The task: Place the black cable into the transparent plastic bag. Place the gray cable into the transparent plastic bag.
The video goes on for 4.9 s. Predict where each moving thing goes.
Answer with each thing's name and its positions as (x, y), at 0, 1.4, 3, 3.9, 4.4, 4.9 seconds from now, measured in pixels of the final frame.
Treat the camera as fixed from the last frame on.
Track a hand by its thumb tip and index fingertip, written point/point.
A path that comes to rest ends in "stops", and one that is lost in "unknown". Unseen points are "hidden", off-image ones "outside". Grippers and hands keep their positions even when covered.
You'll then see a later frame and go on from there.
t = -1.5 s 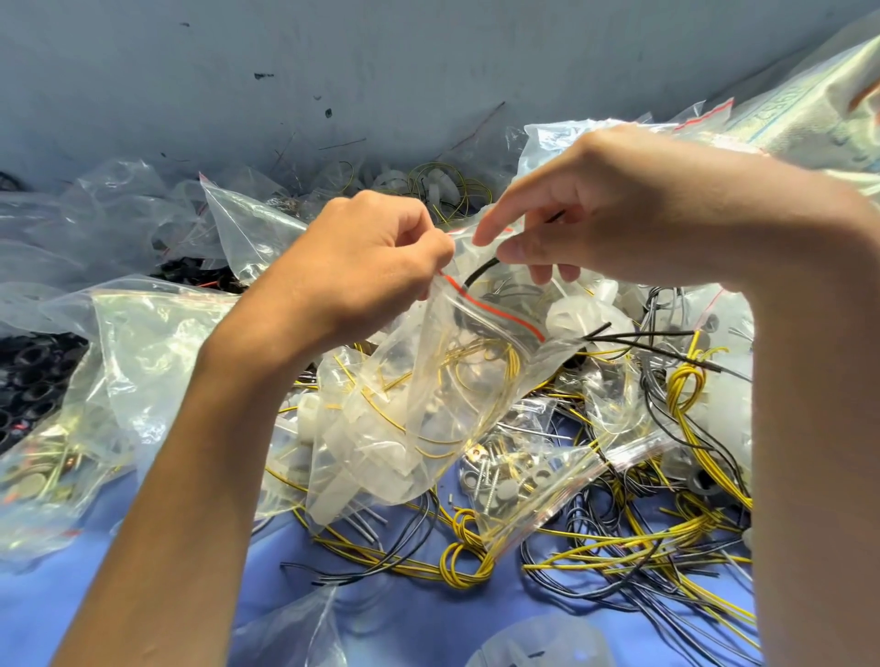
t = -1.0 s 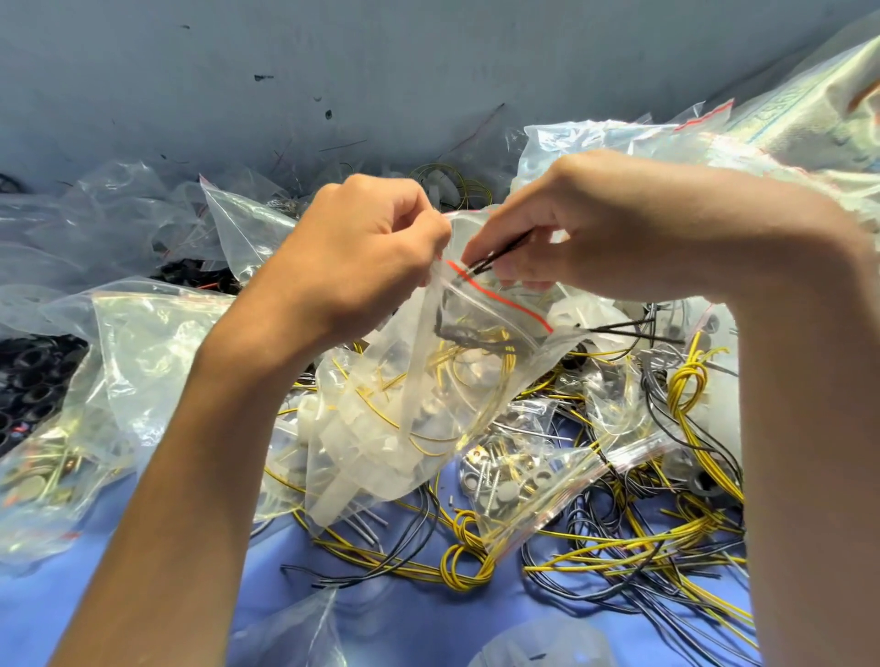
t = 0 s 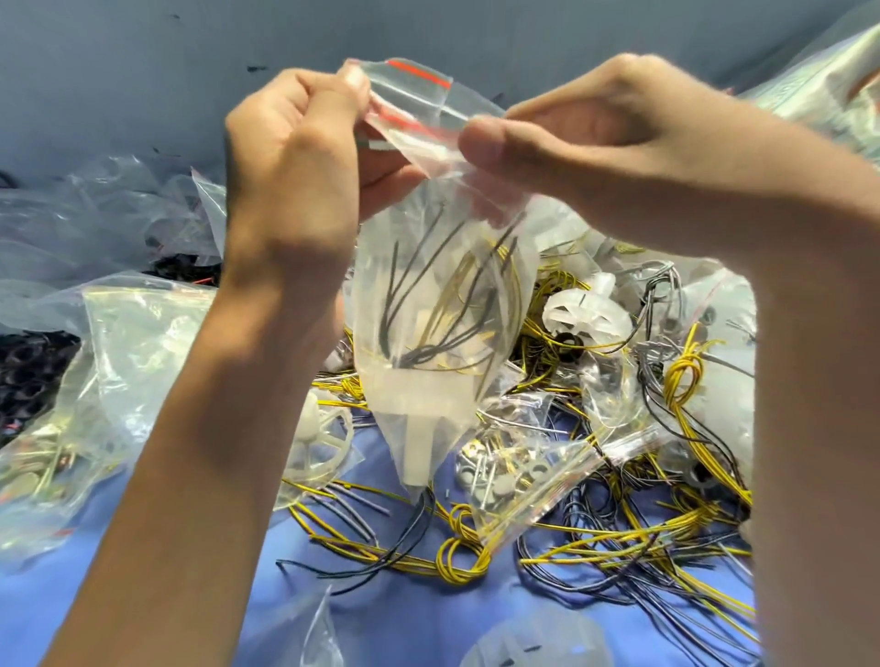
large clear zip bag with red seal: (440, 282) hidden hidden (467, 364) (484, 370) (472, 410)
black cable: (433, 316) hidden hidden (433, 367) (454, 380) (472, 410)

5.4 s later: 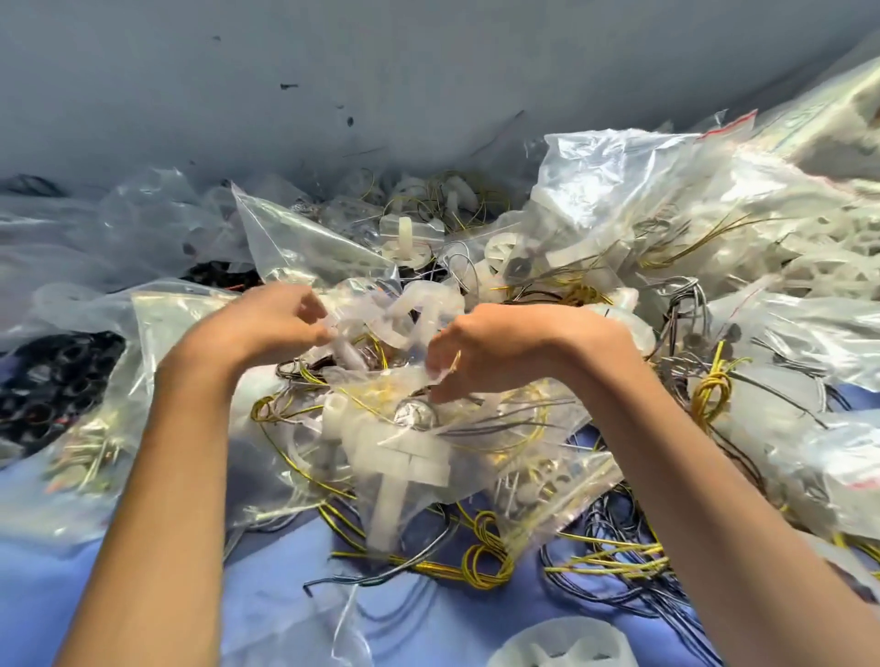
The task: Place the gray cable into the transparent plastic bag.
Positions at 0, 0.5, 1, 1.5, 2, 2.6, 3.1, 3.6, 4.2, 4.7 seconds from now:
large clear zip bag with red seal: (488, 419) (508, 415) (555, 391) stops
black cable: (481, 417) (510, 412) (524, 411) stops
gray cable: (293, 374) (292, 386) (292, 398) (297, 368) (293, 296) (476, 166) (503, 160) (494, 175) (478, 169) (485, 164)
yellow cable bundle: (275, 415) (275, 415) (282, 420) (280, 392) (270, 326) (213, 370) stops
left hand: (340, 331)/(334, 314) (307, 411)/(287, 390) (306, 402)/(292, 391) (271, 379)/(279, 381) (276, 271)/(277, 268) (451, 149)/(446, 129) (486, 183)/(498, 191) (418, 182)/(448, 213) (495, 211)/(499, 230) (494, 204)/(521, 214)
right hand: (425, 396)/(432, 384) (507, 345)/(491, 335) (489, 387)/(471, 405) (489, 371)/(471, 364) (490, 341)/(488, 342) (469, 223)/(474, 219) (507, 188)/(525, 212) (559, 153)/(535, 175) (518, 167)/(511, 207) (512, 179)/(497, 209)

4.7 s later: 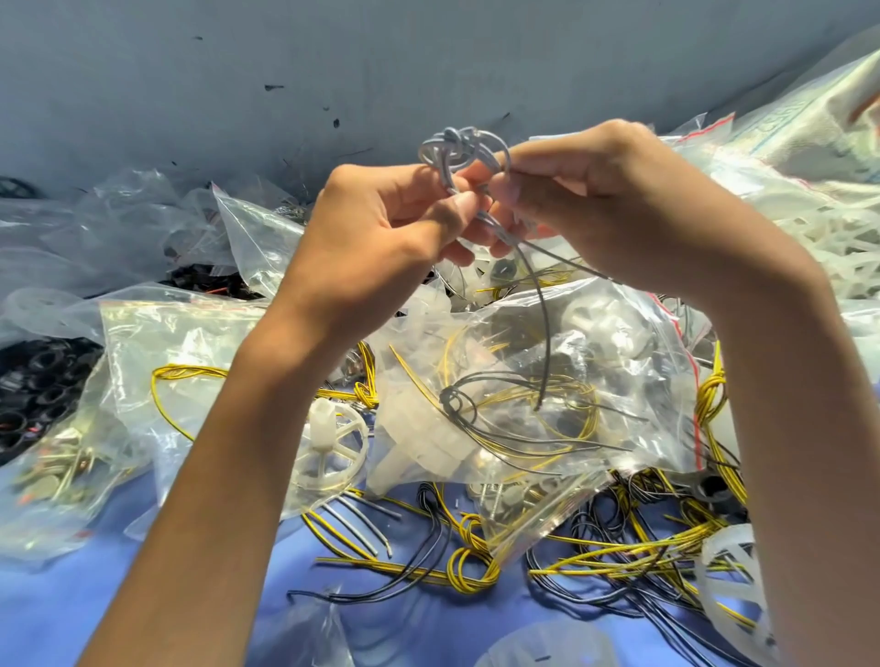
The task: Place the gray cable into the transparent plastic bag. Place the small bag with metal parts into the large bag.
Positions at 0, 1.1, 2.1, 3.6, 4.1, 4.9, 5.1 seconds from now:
large clear zip bag with red seal: (536, 389) (536, 389) (451, 274) (461, 321) (428, 331) (403, 235) (425, 246)
black cable: (506, 411) (506, 411) (400, 320) (445, 366) (424, 369) (417, 302) (419, 300)
gray cable: (465, 162) (490, 168) (554, 190) (490, 272) (436, 298) (389, 328) (400, 323)
left hand: (475, 204)/(502, 213) (505, 346)/(496, 331) (315, 187)/(354, 201) (461, 171)/(457, 218) (460, 171)/(451, 210) unknown
right hand: (493, 178)/(479, 208) (522, 168)/(484, 142) (567, 212)/(564, 250) (477, 233)/(458, 248) (456, 238)/(434, 265) (436, 242)/(444, 259) (474, 130)/(474, 165)

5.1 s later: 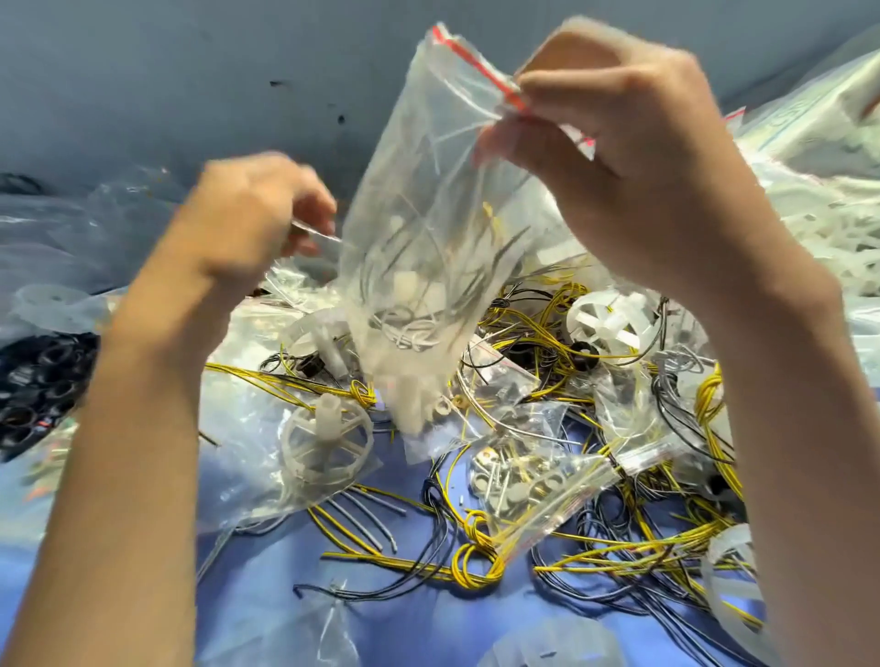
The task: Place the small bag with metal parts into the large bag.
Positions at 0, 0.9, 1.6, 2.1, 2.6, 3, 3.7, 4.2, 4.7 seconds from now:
large clear zip bag with red seal: (433, 241) (473, 322) (467, 328) (458, 348) (448, 330) (410, 299) (399, 304) (397, 313) (398, 322)
black cable: (426, 296) (451, 357) (447, 362) (440, 368) (434, 365) (406, 359) (394, 363) (393, 367) (391, 376)
gray cable: (406, 319) (447, 392) (449, 397) (446, 396) (433, 400) (416, 383) (414, 387) (414, 393) (409, 403)
small clear bag of metal parts: (440, 419) hidden hidden hidden hidden hidden hidden hidden (483, 382)
black plastic ring part: hidden hidden (364, 35) (449, 266) (421, 372) (393, 375) (385, 380) (384, 385) (381, 392)
left hand: (312, 179)/(338, 213) (342, 358)/(322, 357) (327, 21)/(386, 48) (496, 142)/(456, 231) (472, 201)/(419, 255) (398, 118)/(348, 189) (378, 116)/(322, 178) (381, 118)/(330, 187) (390, 145)/(345, 199)
right hand: (482, 125)/(481, 161) (499, 209)/(488, 226) (470, 236)/(465, 262) (464, 235)/(454, 257) (476, 154)/(483, 197) (476, 240)/(515, 171) (475, 373)/(507, 386) (473, 380)/(524, 398) (474, 327)/(492, 331)

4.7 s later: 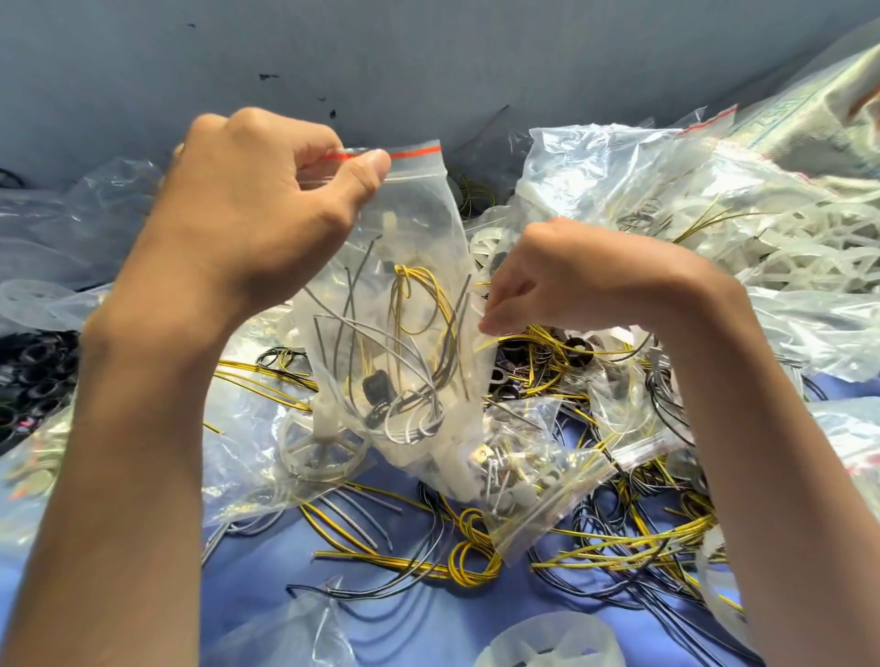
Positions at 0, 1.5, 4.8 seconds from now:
large clear zip bag with red seal: (395, 316) (396, 314) (435, 347)
black cable: (388, 371) (391, 370) (427, 370)
gray cable: (406, 399) (409, 398) (428, 398)
small clear bag of metal parts: (478, 378) hidden (453, 181)
black plastic ring part: (377, 388) (381, 387) (405, 379)
left hand: (386, 136)/(340, 191) (387, 139)/(343, 196) (474, 123)/outside
right hand: (470, 323)/(488, 326) (514, 377)/(513, 369) (482, 191)/(466, 94)

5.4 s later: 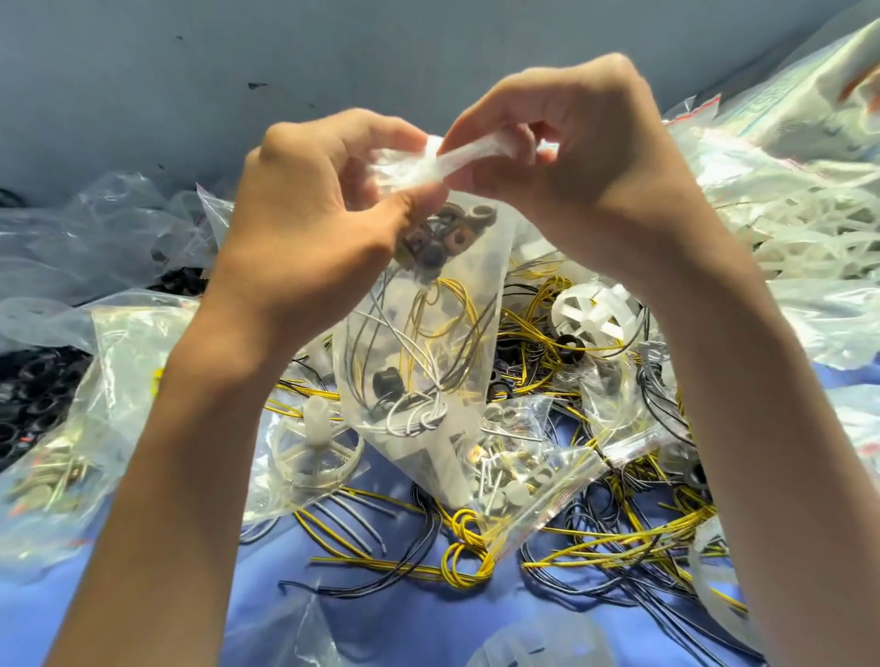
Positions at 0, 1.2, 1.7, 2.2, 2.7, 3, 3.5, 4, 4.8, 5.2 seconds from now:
large clear zip bag with red seal: (419, 351) (425, 352) (433, 351) (425, 343) (427, 341) (430, 339) (429, 343) (429, 343) (440, 354) (427, 347)
small clear bag of metal parts: (440, 206) (451, 129) (465, 126) (469, 116) (465, 113) (473, 106) (464, 118) (462, 118) (457, 100) (474, 208)
left hand: (456, 183)/(446, 137) (462, 173)/(425, 160) (465, 161)/(437, 130) (462, 223)/(429, 197) (445, 223)/(441, 216) (447, 223)/(443, 219) (449, 233)/(445, 227) (455, 234)/(451, 231) (484, 219)/(506, 209) (440, 202)/(460, 196)
right hand: (435, 171)/(426, 135) (426, 167)/(465, 96) (447, 144)/(493, 115) (456, 107)/(505, 76) (458, 91)/(499, 46) (462, 85)/(507, 45) (451, 102)/(485, 57) (445, 104)/(476, 77) (457, 88)/(496, 77) (460, 182)/(471, 198)

